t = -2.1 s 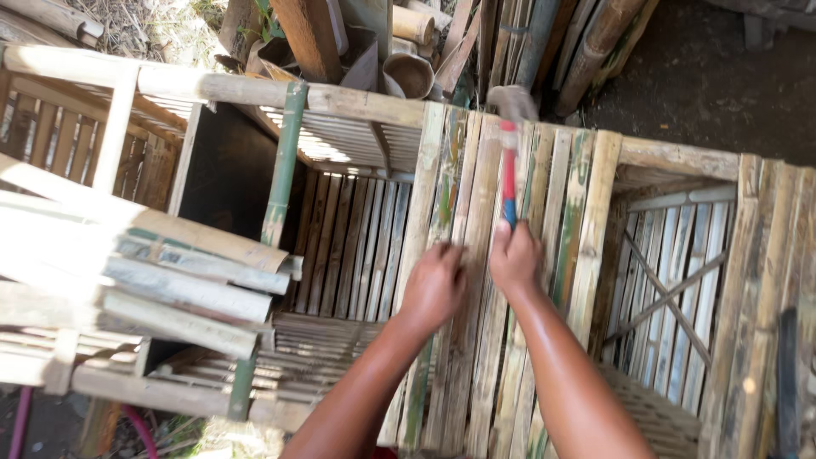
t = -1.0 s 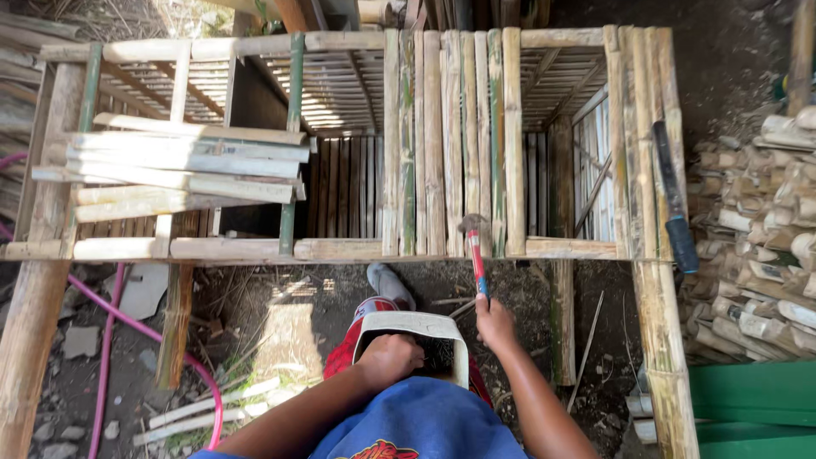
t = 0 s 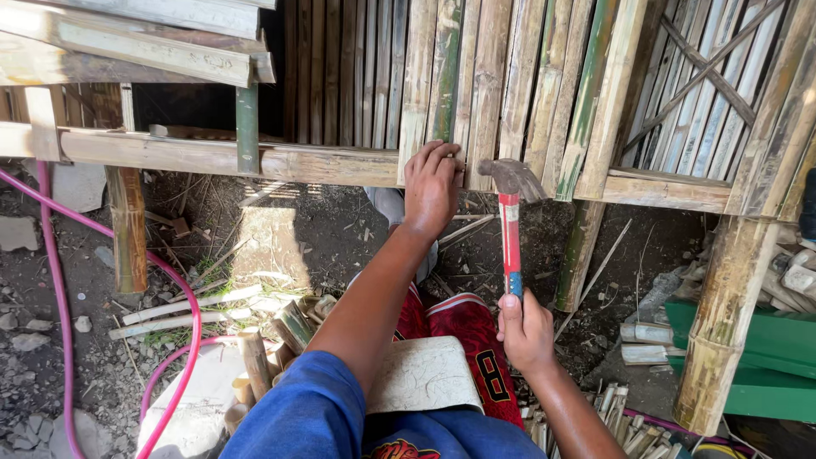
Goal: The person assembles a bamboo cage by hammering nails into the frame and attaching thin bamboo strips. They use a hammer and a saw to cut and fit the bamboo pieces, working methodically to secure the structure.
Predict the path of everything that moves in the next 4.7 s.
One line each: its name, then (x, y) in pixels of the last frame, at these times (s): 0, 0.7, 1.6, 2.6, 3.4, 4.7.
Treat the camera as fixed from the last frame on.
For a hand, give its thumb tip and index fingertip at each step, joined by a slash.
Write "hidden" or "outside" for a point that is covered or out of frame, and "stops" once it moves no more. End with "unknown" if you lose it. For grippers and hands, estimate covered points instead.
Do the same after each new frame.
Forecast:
claw hammer with red and blue handle: (511, 242) (496, 232) (498, 222) (489, 222) (547, 114) hidden
bundle of split bamboo strips: (127, 38) (127, 38) (127, 38) (127, 38) (127, 38) outside
left hand: (458, 174)/(458, 164) (454, 175)/(455, 168) (463, 188)/(461, 131) (444, 186)/(447, 143) (300, 160)/(291, 141) (360, 7)/(391, 6)
right hand: (510, 298)/(503, 307) (496, 284)/(497, 292) (502, 276)/(509, 285) (501, 274)/(507, 277) (538, 150)/(581, 125) outside

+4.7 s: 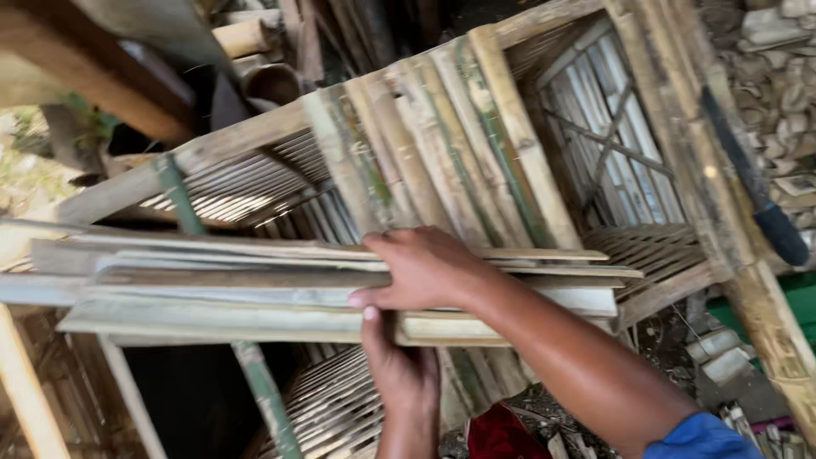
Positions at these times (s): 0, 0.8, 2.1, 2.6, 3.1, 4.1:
claw hammer with red and blue handle: hidden (502, 307) (502, 307) (502, 307) (502, 307) (503, 291)
bundle of split bamboo strips: (338, 287) (552, 162) (457, 166) stops
brownish bamboo strip: hidden hidden (210, 287) (206, 325) (201, 353) (201, 353)
left hand: (365, 310)/(378, 281) (529, 241)/(522, 224) (259, 387)/(249, 373) (249, 430)/(254, 417) (244, 454)/(246, 440) outside
right hand: (354, 309)/(367, 240) (611, 158)/(613, 140) (360, 340)/(373, 313) (282, 348)/(286, 333) (313, 337)/(313, 320) (515, 295)/(530, 287)

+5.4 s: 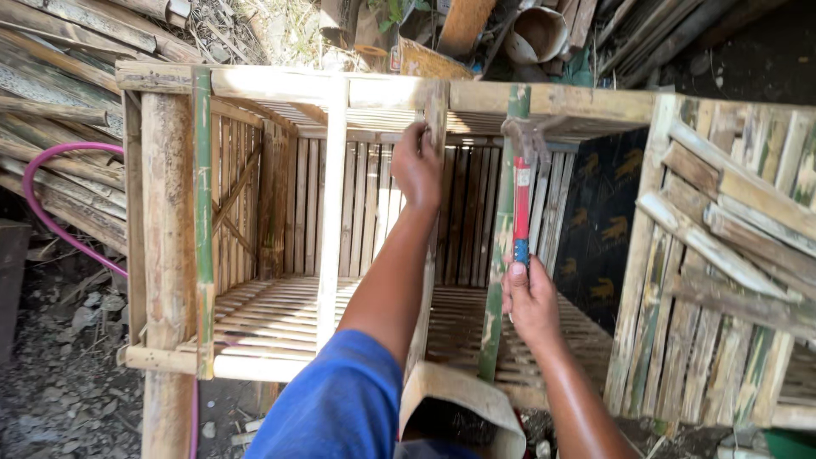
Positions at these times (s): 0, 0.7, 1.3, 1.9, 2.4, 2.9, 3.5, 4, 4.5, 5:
claw hammer with red and blue handle: (522, 210) (464, 128) (500, 146) (506, 156) (471, 143) (546, 360) outside outside outside outside
brownish bamboo strip: (430, 229) (428, 226) (427, 238) (428, 244) (429, 240) (441, 224) (441, 224) (441, 224) (436, 261) (434, 267)
left hand: (426, 132)/(424, 122) (449, 98)/(446, 90) (446, 167)/(439, 124) (448, 165)/(440, 125) (449, 156)/(438, 113) (444, 451)/(442, 443) outside outside (438, 353)/(439, 347) (437, 348)/(437, 340)
right hand: (516, 264)/(502, 262) (469, 197)/(472, 218) (497, 209)/(487, 227) (491, 206)/(476, 209) (474, 195)/(476, 211) (542, 375)/(527, 385) (497, 443)/(490, 451) (486, 450)/(480, 457) outside outside/(467, 455)

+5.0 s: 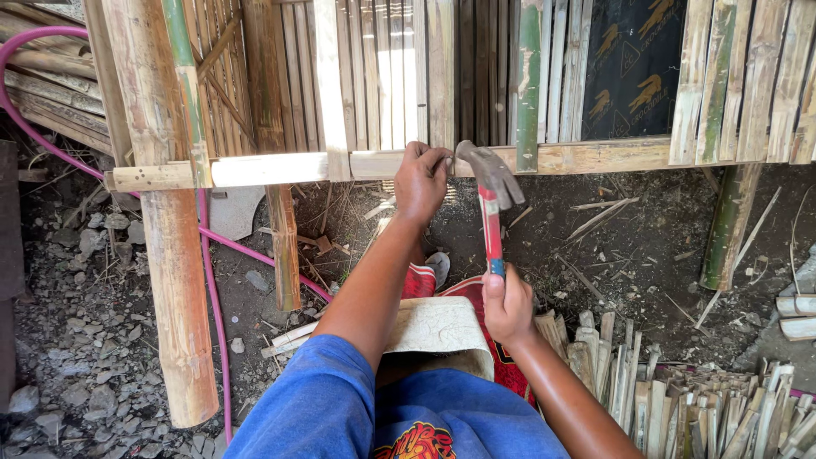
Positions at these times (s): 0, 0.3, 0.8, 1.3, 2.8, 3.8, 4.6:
claw hammer with red and blue handle: (492, 229) (494, 217) (503, 219) (497, 233) (684, 121) (723, 114) (732, 116)
brownish bamboo strip: (441, 64) (439, 54) (438, 59) (440, 52) outside stops
left hand: (448, 159)/(447, 154) (454, 175)/(428, 151) (454, 181)/(424, 160) (454, 185)/(425, 163) (685, 46)/(679, 37) (600, 99)/(594, 67) (479, 122)/(455, 120)
right hand: (491, 269)/(486, 275) (498, 257)/(486, 276) (509, 268)/(493, 285) (497, 274)/(492, 274) (681, 166)/(694, 172) (712, 119)/(723, 104) (606, 166)/(608, 148)

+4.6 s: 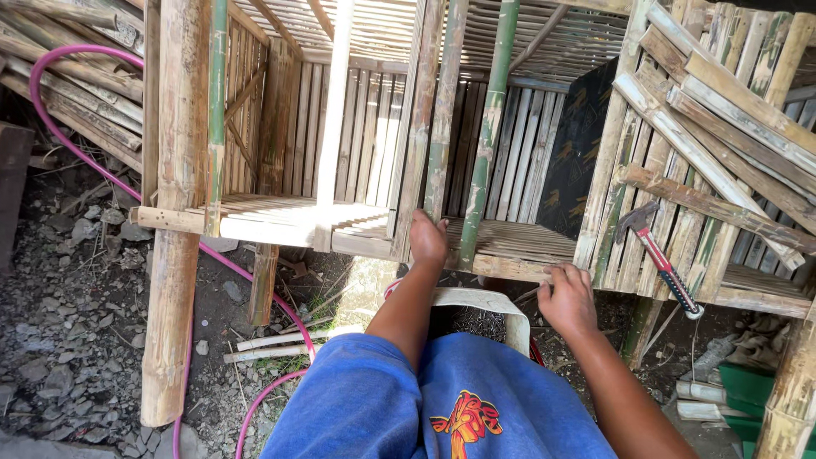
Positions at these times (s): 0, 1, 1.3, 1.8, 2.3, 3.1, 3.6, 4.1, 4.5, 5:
claw hammer with red and blue handle: (655, 255) (655, 255) (655, 255) (655, 255) (655, 255) (655, 255) (599, 252) (590, 253) (598, 245) (567, 197)
grey-green bamboo strip: (444, 112) (441, 115) (442, 111) (440, 108) (450, 110) (439, 110) (402, 120) stops
left hand: (445, 222)/(424, 217) (424, 230)/(418, 223) (430, 230)/(420, 225) (439, 231)/(418, 225) (431, 232)/(424, 229) (423, 226)/(415, 227) (442, 304)/(441, 296) (450, 294)/(449, 288) (451, 281)/(446, 277) (400, 132)/(403, 125)
right hand: (544, 285)/(549, 269) (570, 290)/(574, 279) (570, 290)/(576, 280) (572, 289)/(577, 279) (573, 287)/(580, 276) (578, 279)/(583, 270) (591, 276)/(607, 260) (597, 278)/(605, 263) (603, 274)/(620, 262) (555, 233)/(562, 226)

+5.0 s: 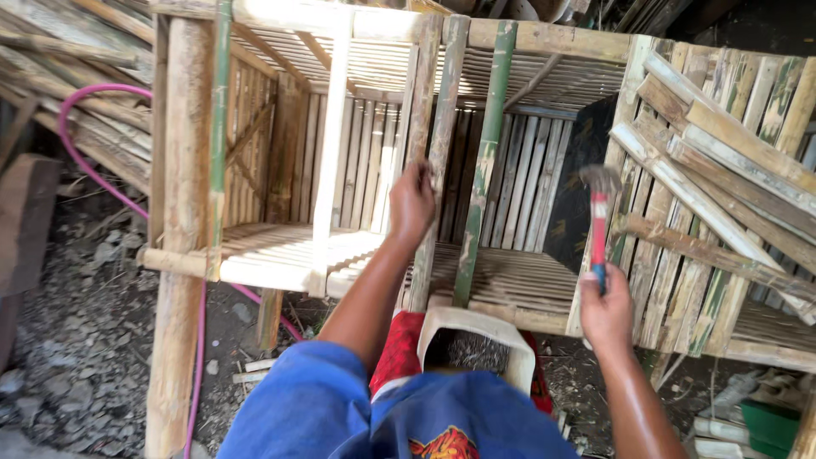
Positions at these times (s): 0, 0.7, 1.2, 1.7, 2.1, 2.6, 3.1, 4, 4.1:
claw hammer with red and blue handle: (598, 240) (495, 111) (489, 99) (492, 119) (479, 111) (472, 106) (475, 99) (522, 220) (527, 259)
grey-green bamboo strip: (441, 147) (435, 167) (431, 171) (428, 182) (430, 186) (426, 189) (426, 198) (442, 181) (442, 181)
left hand: (425, 173)/(428, 167) (458, 63)/(457, 55) (457, 65)/(455, 60) (448, 110)/(428, 91) (452, 111)/(429, 94) (447, 113)/(426, 95) (447, 115)/(426, 97) (445, 220)/(455, 215) (444, 342)/(459, 341)
right hand: (586, 277)/(592, 268) (492, 166)/(485, 180) (479, 144)/(475, 155) (494, 163)/(483, 185) (492, 146)/(471, 165) (485, 142)/(463, 163) (471, 148)/(476, 164) (516, 259)/(507, 273) (525, 294)/(517, 310)

